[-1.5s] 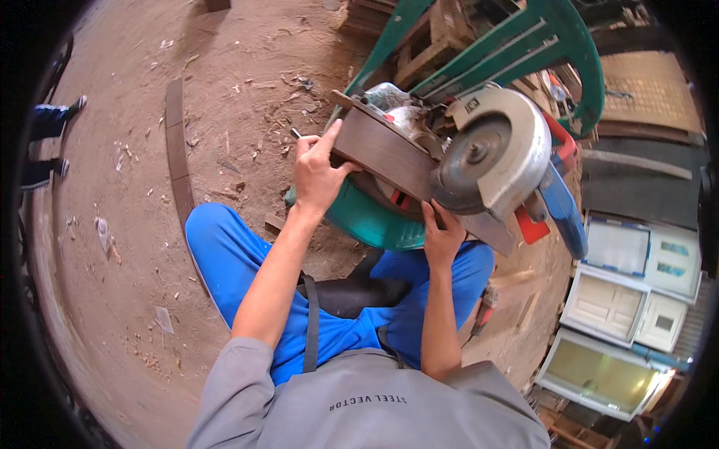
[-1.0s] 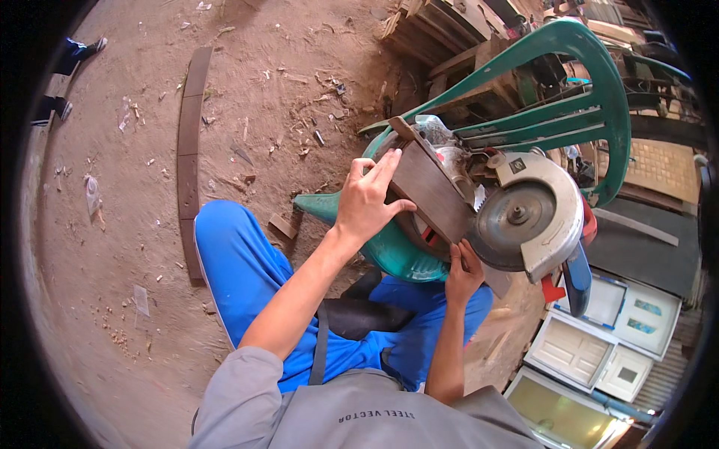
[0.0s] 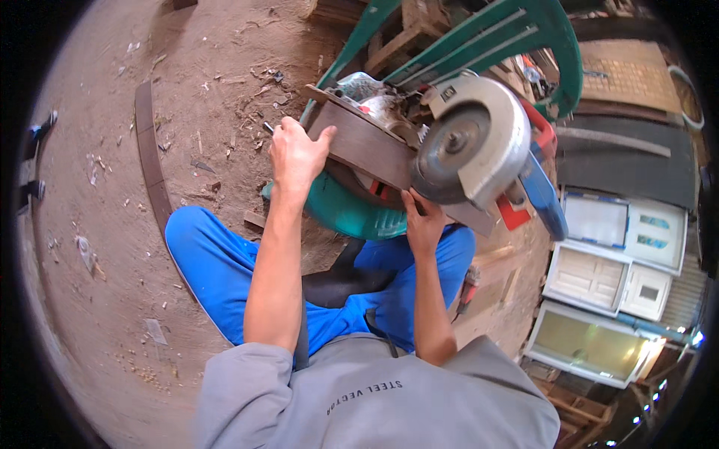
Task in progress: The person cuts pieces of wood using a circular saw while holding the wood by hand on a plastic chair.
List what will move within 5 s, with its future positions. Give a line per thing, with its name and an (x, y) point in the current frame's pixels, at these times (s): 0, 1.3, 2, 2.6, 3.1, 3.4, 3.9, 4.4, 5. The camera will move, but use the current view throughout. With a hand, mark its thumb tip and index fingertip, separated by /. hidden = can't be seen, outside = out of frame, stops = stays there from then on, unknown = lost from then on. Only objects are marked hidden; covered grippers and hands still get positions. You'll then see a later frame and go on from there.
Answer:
short dark brown wood block: (365, 146) (327, 131) (339, 134) (346, 139) stops
long dark brown wood plank: (433, 199) (386, 168) (400, 177) (406, 183) (402, 177) (400, 177) hidden hidden hidden
circular miter saw with silver guard and blue handle: (474, 144) (474, 144) (473, 146) (472, 152) (472, 151) (469, 154) (466, 158) (463, 160) (461, 162)
left hand: (334, 132)/(298, 129) (291, 111)/(273, 110) (302, 114)/(289, 121) (309, 114)/(294, 126) (307, 115)/(297, 123) (303, 115)/(296, 121) (303, 116)/(294, 120) stops
right hand: (409, 194)/(417, 189) (550, 222)/(546, 215) (503, 211)/(535, 185) (515, 214)/(539, 195) (521, 225)/(534, 203) (516, 228)/(530, 206) (507, 244)/(520, 220) (501, 245)/(514, 224) (486, 254)/(505, 225)

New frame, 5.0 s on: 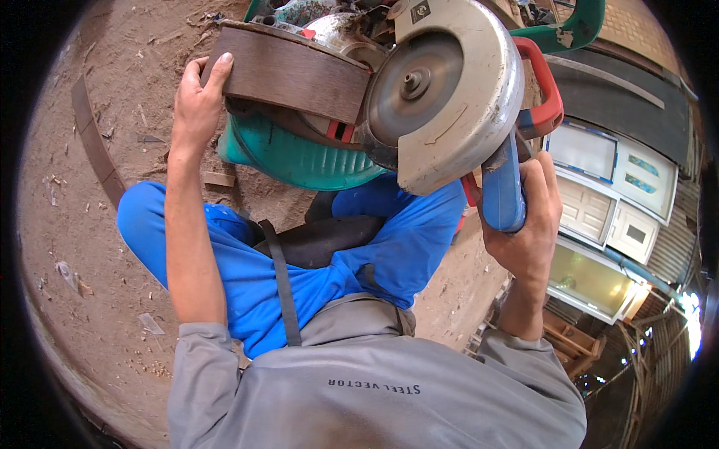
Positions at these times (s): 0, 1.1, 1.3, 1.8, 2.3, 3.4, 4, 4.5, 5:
circular miter saw with silver guard and blue handle: (446, 90) (444, 93) (445, 93) (446, 97) (447, 103) (454, 113) (456, 122) (454, 129) (454, 133)
right hand: (483, 209)/(509, 177) (480, 196)/(500, 184) (480, 208)/(496, 178) (479, 208)/(495, 186) (474, 204)/(492, 189) (468, 205)/(480, 192) (460, 211)/(476, 197) (456, 213)/(474, 198) (453, 214)/(472, 202)

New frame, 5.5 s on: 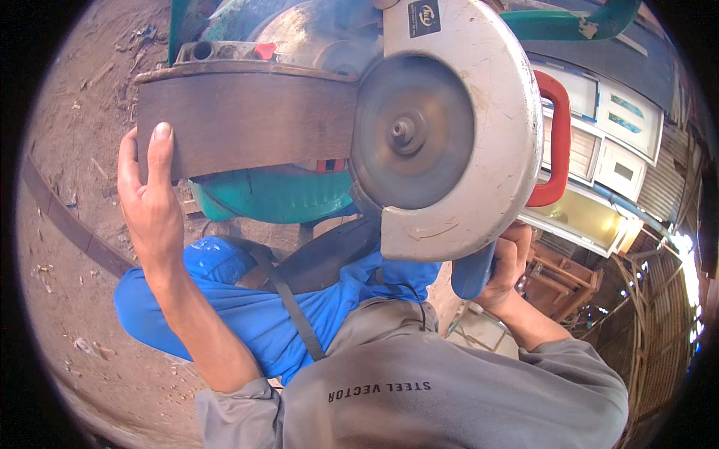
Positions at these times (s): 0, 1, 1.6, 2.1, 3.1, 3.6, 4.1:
short dark brown wood block: (249, 120) (248, 119) (253, 130) (288, 104) (266, 82) (274, 84) hidden
circular miter saw with silver guard and blue handle: (447, 135) (444, 134) (447, 125) (451, 111) (447, 107) stops
left hand: (161, 126)/(149, 125) (161, 122)/(145, 125) (159, 114)/(142, 108) (159, 88)/(172, 84) (168, 76)/(184, 58) (166, 71)/(178, 62) unknown
right hand: (458, 245)/(479, 235) (454, 246)/(474, 234) (457, 228)/(474, 228) (464, 204)/(496, 197) (464, 201)/(494, 198) (460, 203)/(491, 200) (457, 205)/(488, 202)

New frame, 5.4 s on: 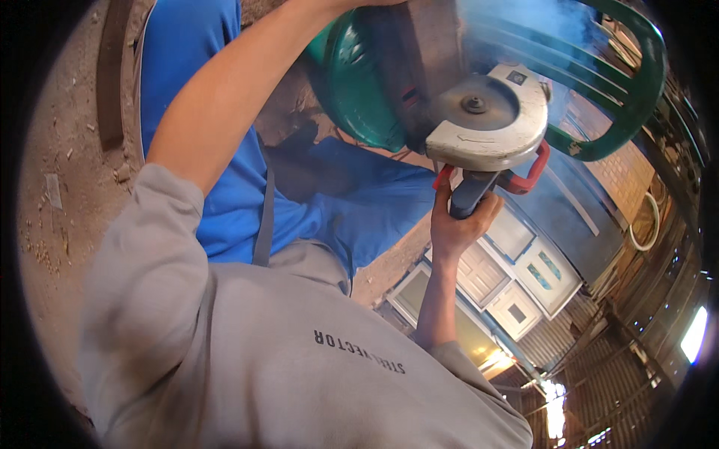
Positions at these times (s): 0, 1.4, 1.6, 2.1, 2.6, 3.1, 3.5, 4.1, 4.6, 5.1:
short dark brown wood block: (436, 39) (390, 5) (392, 4) outside outside outside outside outside outside outside
long dark brown wood plank: hidden (418, 80) (420, 77) (390, 42) (365, 3) (353, 2) (365, 21) (391, 39) (399, 44) (419, 76)
circular miter saw with silver guard and blue handle: (489, 117) (515, 128) (515, 132) (520, 135) (528, 153) (536, 150) (536, 150) (532, 128) (529, 127) (523, 124)
right hand: (450, 181)/(475, 182) (500, 189)/(519, 196) (499, 191)/(517, 196) (503, 190)/(527, 192) (553, 218)/(533, 213) (506, 273)/(523, 276) (582, 242)/(604, 241) (526, 216)/(547, 190) (531, 223)/(552, 195) outside

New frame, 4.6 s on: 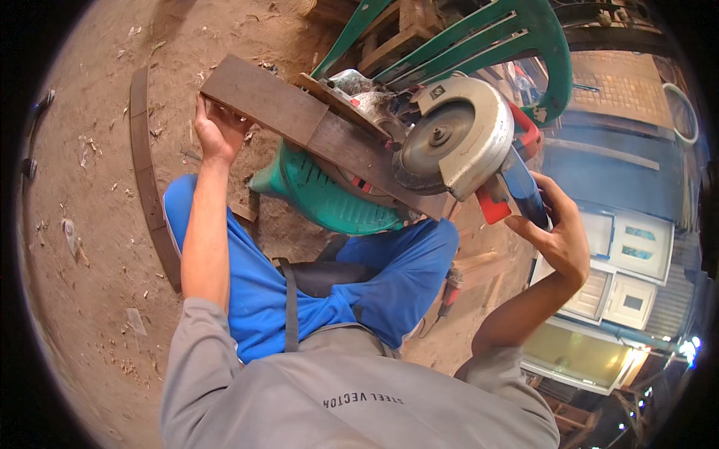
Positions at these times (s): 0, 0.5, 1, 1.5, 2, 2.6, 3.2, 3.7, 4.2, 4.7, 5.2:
short dark brown wood block: (265, 99) (255, 93) (271, 131) (310, 139) (328, 149) (331, 141) (330, 136) (330, 133) (327, 132) (331, 134) (324, 130)
long dark brown wood plank: (343, 144) (375, 157) (322, 128) (281, 110) (277, 117) (271, 110) (281, 109) (283, 105) (280, 107) (285, 110) (268, 101)
left hand: (199, 95)/(228, 83) (200, 94)/(230, 81) (173, 93)/(203, 77) (229, 98)/(252, 91) (246, 106)/(266, 107) (261, 116)/(269, 106) (264, 115)/(276, 110) (272, 115)/(283, 110) (276, 115)/(283, 107) (293, 124)/(291, 116) (265, 112)/(262, 105)
right hand: (510, 221)/(521, 178) (278, 126)/(299, 84) (296, 183)/(302, 144) (317, 181)/(323, 148) (310, 166)/(315, 132) (311, 161)/(319, 124) (319, 156)/(323, 122) (326, 153)/(329, 119) (325, 152)/(326, 119) (315, 156)/(322, 119) (425, 234)/(439, 216)

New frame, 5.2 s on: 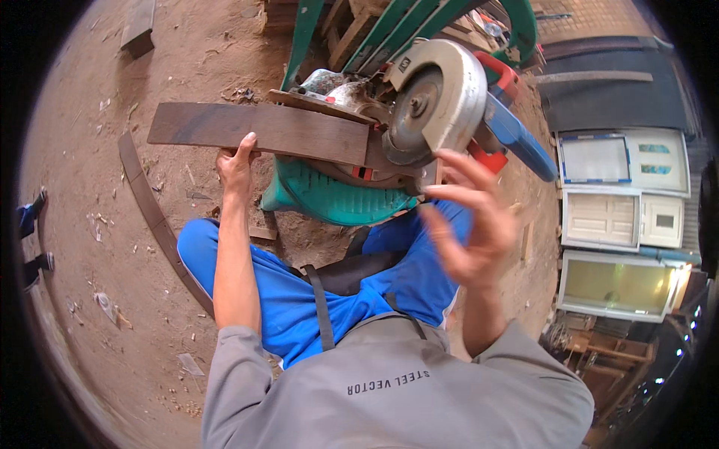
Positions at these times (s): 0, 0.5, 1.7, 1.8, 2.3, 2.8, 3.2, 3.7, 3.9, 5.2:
circular miter saw with silver guard and blue handle: (438, 106) (438, 106) (437, 108) (438, 109) (439, 114) (435, 127) (433, 135) (429, 139) (427, 141) (428, 147)
left hand: (253, 136)/(249, 130) (250, 119)/(247, 113) (250, 130)/(245, 120) stops
right hand: (428, 208)/(435, 187) (518, 174)/(547, 136) (489, 167)/(513, 133) (492, 171)/(512, 135) (509, 176)/(512, 139) (498, 193)/(504, 163) (490, 202)/(491, 177) (475, 215)/(480, 186) (471, 229)/(477, 187) (459, 218)/(467, 202)

